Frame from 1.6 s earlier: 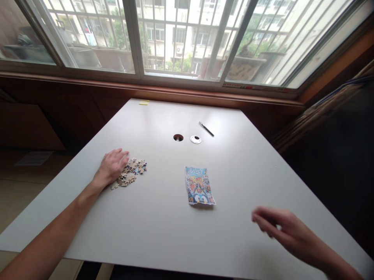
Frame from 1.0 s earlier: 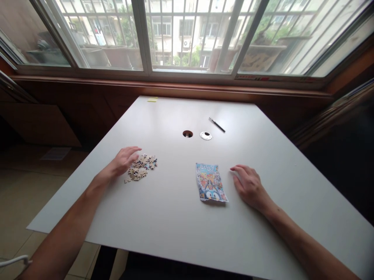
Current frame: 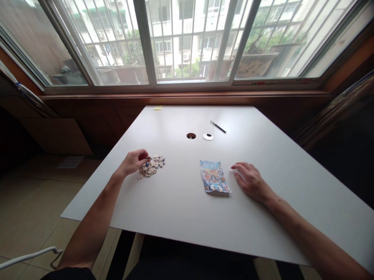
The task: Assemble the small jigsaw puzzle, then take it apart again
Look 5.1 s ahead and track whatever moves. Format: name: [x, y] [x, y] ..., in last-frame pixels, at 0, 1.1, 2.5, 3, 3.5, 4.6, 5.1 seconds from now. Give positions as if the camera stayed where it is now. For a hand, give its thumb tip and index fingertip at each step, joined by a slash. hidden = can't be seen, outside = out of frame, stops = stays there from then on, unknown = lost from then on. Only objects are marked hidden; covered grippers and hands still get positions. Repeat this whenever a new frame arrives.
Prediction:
colorful blue puzzle packet: [214, 177] [214, 177] [209, 174] [194, 165] [155, 154] [152, 152] [152, 152]
left hand: [151, 160]/[147, 160] [164, 161]/[154, 161] [177, 174]/[178, 175] [190, 160]/[190, 156] [156, 152]/[156, 150] unknown
right hand: [237, 175]/[232, 170] [186, 164]/[185, 159] [209, 180]/[208, 166] [196, 161]/[196, 156] [210, 167]/[207, 162] [212, 199]/[211, 176] [214, 182]/[213, 176]

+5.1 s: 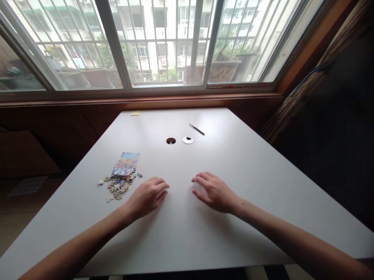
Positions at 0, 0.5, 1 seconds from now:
left hand: [167, 192]/[170, 188] [156, 184]/[152, 179] [124, 169]/[125, 164]
right hand: [195, 190]/[194, 182] [201, 177]/[205, 183] [200, 177]/[205, 183]

